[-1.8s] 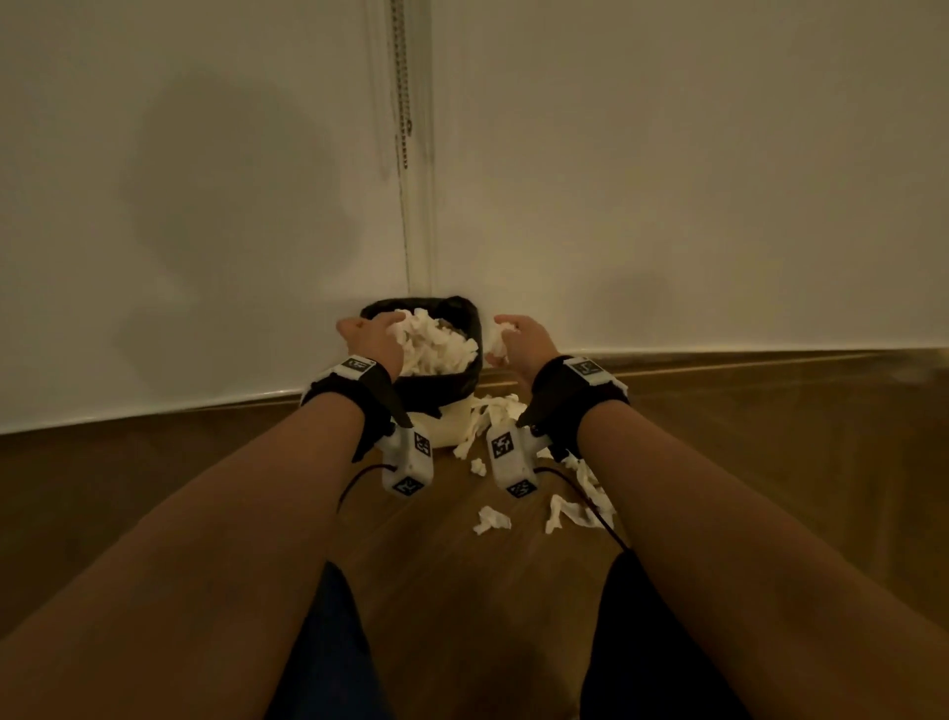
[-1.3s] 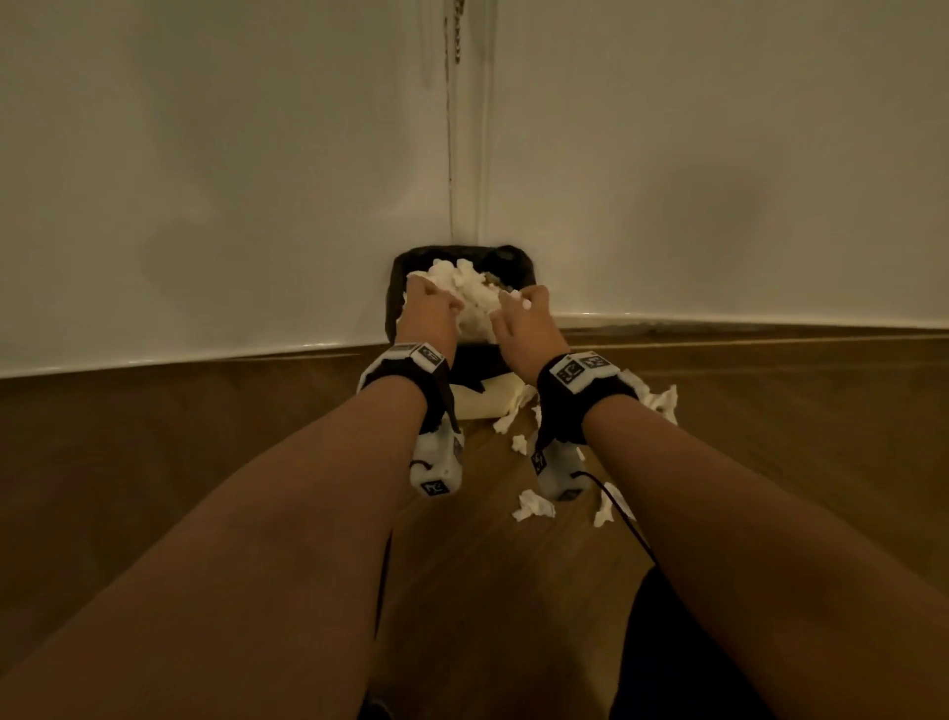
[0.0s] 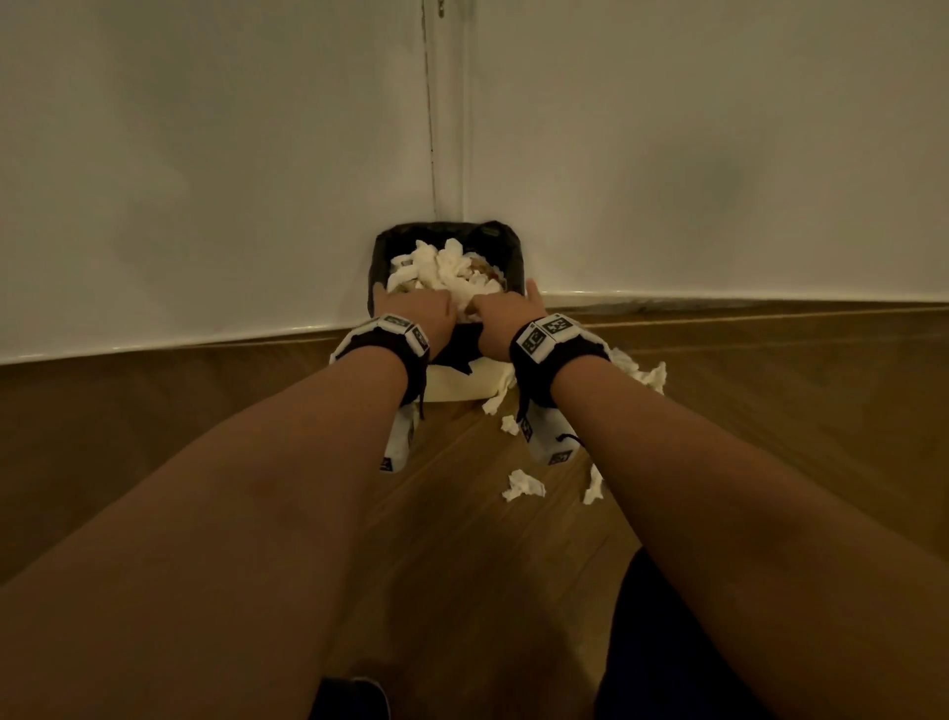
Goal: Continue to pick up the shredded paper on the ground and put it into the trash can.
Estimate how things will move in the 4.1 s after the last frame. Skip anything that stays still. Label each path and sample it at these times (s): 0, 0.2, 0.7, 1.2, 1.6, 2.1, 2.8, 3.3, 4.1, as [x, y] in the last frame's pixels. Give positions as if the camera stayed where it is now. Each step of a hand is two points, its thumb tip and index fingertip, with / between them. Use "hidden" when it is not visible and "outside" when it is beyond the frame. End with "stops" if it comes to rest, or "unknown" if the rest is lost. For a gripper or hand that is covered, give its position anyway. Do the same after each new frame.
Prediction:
crumpled white paper scrap: [523, 485] [523, 485] [523, 485] [533, 491] [540, 496] [544, 494] [561, 482] [554, 472] [501, 417]
bunch of white paper strips: [595, 484] [595, 484] [595, 484] [595, 484] [615, 476] [640, 460] [646, 486] [652, 489] [604, 441]
left hand: [447, 307]/[440, 317] [453, 278]/[451, 272] [527, 455]/[528, 439] [557, 479]/[545, 463] [536, 493]/[525, 492] [537, 496]/[540, 487] [548, 492]/[559, 473] [544, 489]/[561, 472] [483, 421]/[510, 403]
right hand: [477, 334]/[471, 317] [514, 323]/[495, 301] [658, 428]/[649, 411] [625, 478]/[661, 457] [592, 494]/[605, 477] [626, 486]/[642, 461] [657, 514]/[653, 508] [656, 493]/[648, 496] [611, 448]/[608, 408]

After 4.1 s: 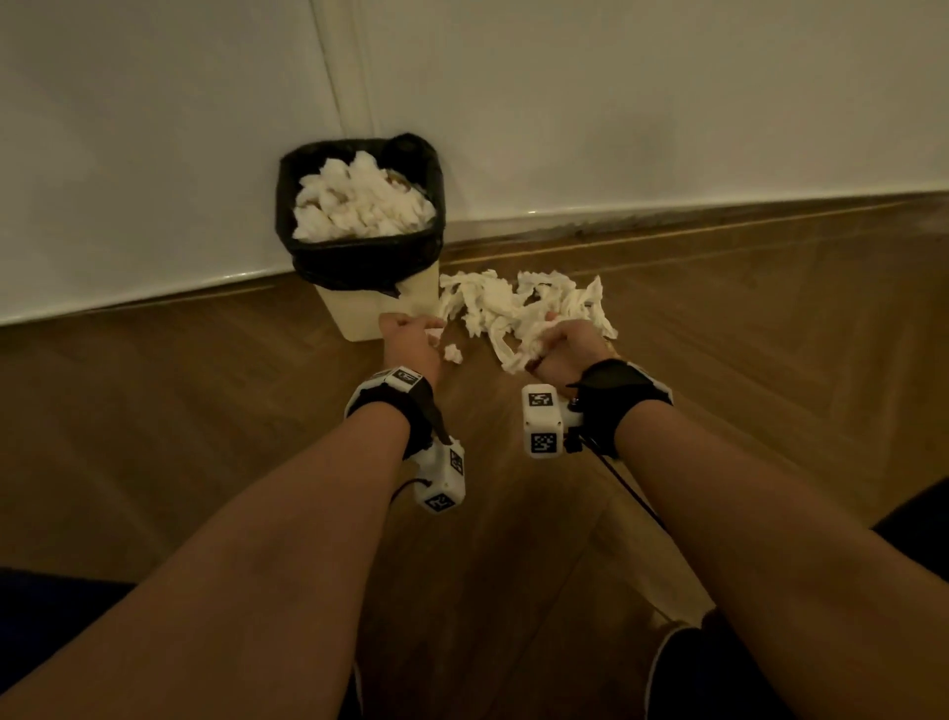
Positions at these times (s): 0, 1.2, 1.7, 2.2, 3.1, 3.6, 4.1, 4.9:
crumpled white paper scrap: [433, 334] [327, 213] hidden hidden hidden hidden hidden hidden
bunch of white paper strips: [537, 344] [368, 197] hidden hidden hidden hidden hidden hidden
left hand: [416, 342]/[443, 321] [366, 245]/[360, 251] [374, 233]/[368, 234] [375, 248]/[362, 231] [461, 357]/[464, 345] [472, 359]/[464, 320] [462, 354]/[457, 340] [451, 367]/[454, 367]
right hand: [546, 353]/[540, 314] [382, 223]/[381, 206] [383, 234]/[387, 228] [415, 209]/[399, 216] [579, 328]/[563, 322] [534, 346]/[537, 327] [498, 355]/[527, 320] [536, 339]/[530, 330]

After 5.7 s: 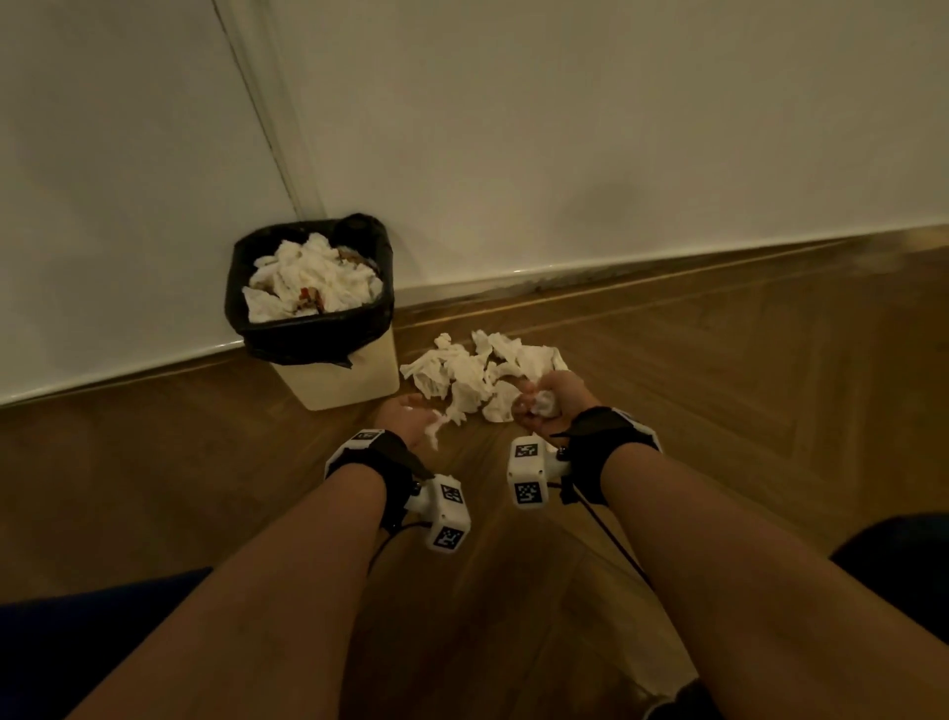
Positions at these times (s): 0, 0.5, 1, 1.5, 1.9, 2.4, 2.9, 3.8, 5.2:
small white paper shreds: [434, 426] [358, 370] [253, 292] [310, 206] hidden hidden hidden hidden hidden
twisted white paper wad: [543, 402] [542, 344] [444, 288] [356, 225] [349, 228] [356, 220] stops
brown and white paper scraps: [549, 417] [549, 417] [549, 417] [549, 417] [549, 417] [549, 417] [549, 417] [551, 425] [511, 287]
left hand: [431, 414]/[424, 403] [399, 354]/[415, 346] [230, 290]/[247, 267] [314, 202]/[301, 195] [335, 251]/[338, 254] [312, 217]/[336, 216] [477, 318]/[489, 320] [512, 424]/[521, 397] [394, 290]/[396, 274]
right hand: [534, 395]/[520, 382] [536, 334]/[519, 318] [451, 267]/[430, 262] [353, 211]/[358, 217] [336, 259]/[347, 235] [418, 225]/[396, 230] [574, 332]/[565, 340] [544, 454]/[547, 397] [510, 296]/[504, 316]

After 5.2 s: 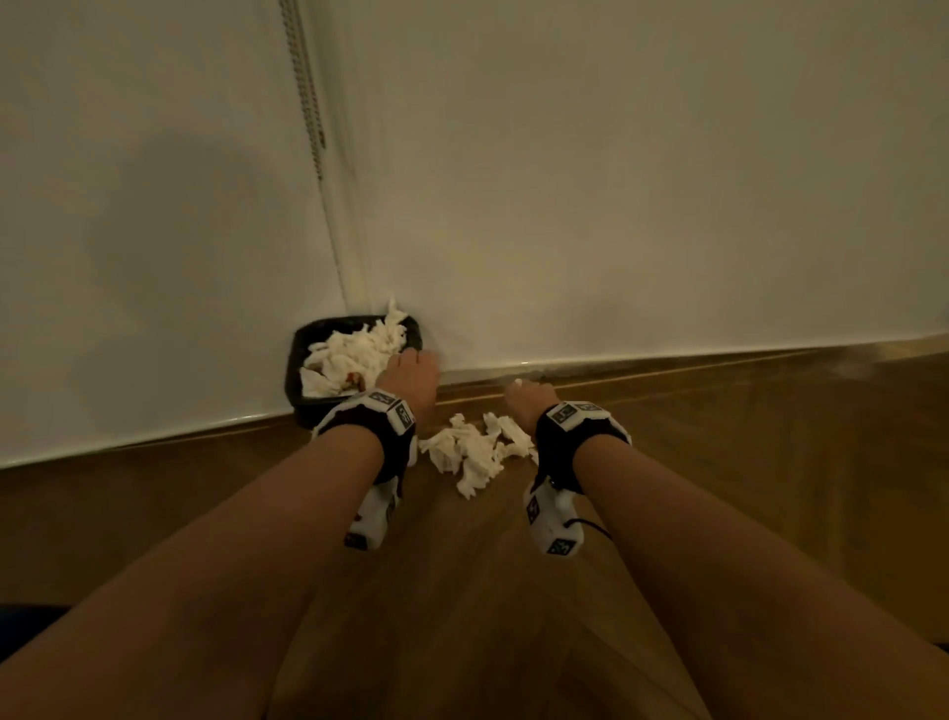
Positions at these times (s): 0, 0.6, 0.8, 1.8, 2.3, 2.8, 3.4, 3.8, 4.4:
brown and white paper scraps: [517, 383] [410, 329] [393, 324] hidden hidden hidden hidden hidden hidden
left hand: [425, 380]/[426, 367] [305, 321]/[314, 319] [303, 324]/[312, 321] [351, 374]/[337, 370] unknown
right hand: [517, 389]/[512, 405] [394, 353]/[406, 330] [380, 351]/[386, 338] [328, 345]/[332, 340] unknown

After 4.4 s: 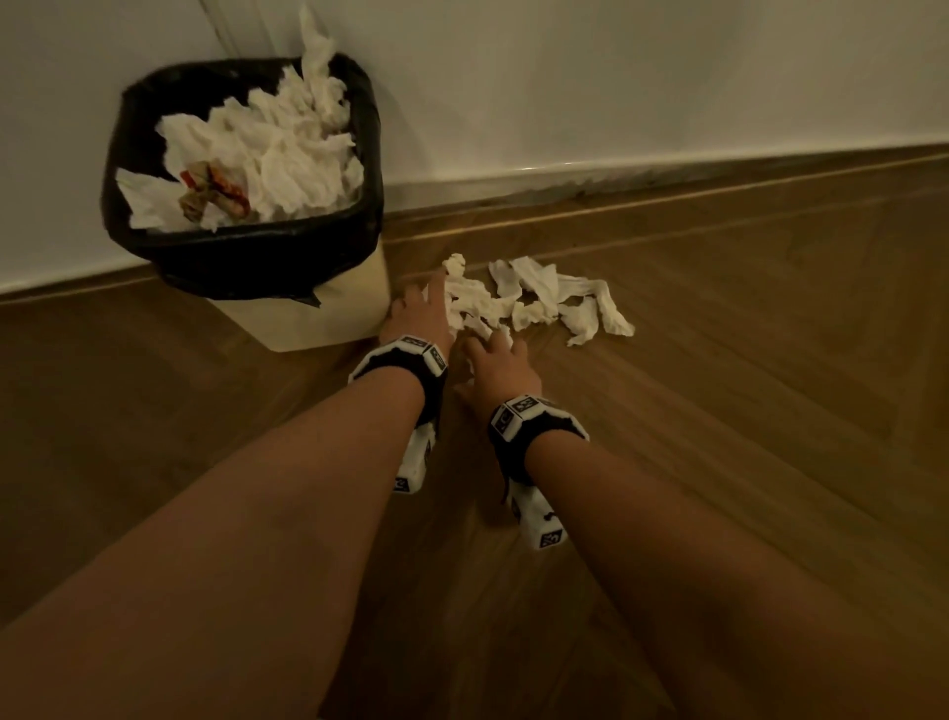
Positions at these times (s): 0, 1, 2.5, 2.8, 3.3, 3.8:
large bunch of white paper shreds: [463, 303] [485, 342] [445, 302] [439, 212] outside outside
crumpled white paper piece: [497, 336] [540, 368] [667, 356] [636, 263] [563, 90] [371, 69]
left hand: [452, 330]/[438, 274] [463, 353]/[451, 355] [445, 303]/[427, 249] [412, 192]/[438, 206] outside outside
right hand: [459, 379]/[467, 345] [531, 354]/[527, 353] [673, 322]/[648, 314] [649, 329]/[630, 235] [556, 122]/[544, 53] [373, 37]/[378, 49]

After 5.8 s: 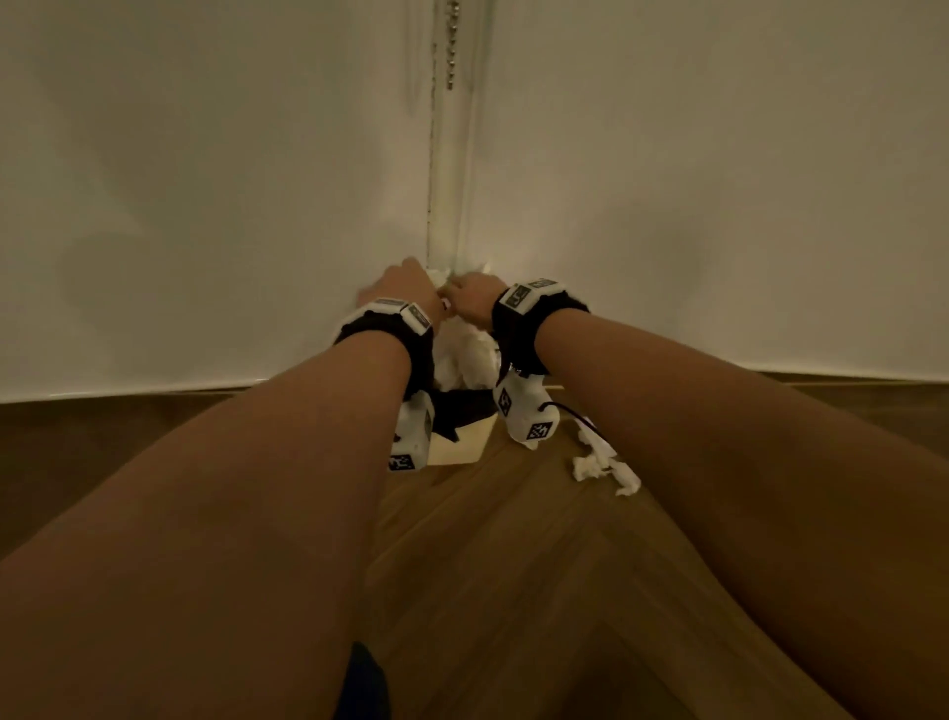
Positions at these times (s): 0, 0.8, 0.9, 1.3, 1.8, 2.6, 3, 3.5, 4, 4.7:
small white paper scraps: [525, 429] [525, 429] [525, 429] [525, 429] [568, 452] [553, 455] [559, 439] hidden hidden hidden
long white paper strip: [611, 471] [611, 471] [611, 471] [611, 471] [596, 443] [631, 504] [646, 461] [588, 388] [484, 308] hidden
left hand: [425, 292]/[412, 282] [599, 450]/[596, 452] [595, 462]/[589, 459] [585, 471]/[534, 420] [565, 460]/[543, 449] [560, 469]/[547, 457] [549, 441]/[579, 447] [480, 369]/[482, 350] [388, 312]/[407, 298] [412, 361]/[405, 355]
right hand: [446, 288]/[446, 296] [683, 442]/[681, 447] [676, 463]/[685, 460] [628, 479]/[670, 467] [619, 465]/[621, 457] [665, 483]/[662, 480] [685, 478]/[660, 450] [642, 397]/[613, 382] [488, 331]/[476, 308] [420, 358]/[426, 360]

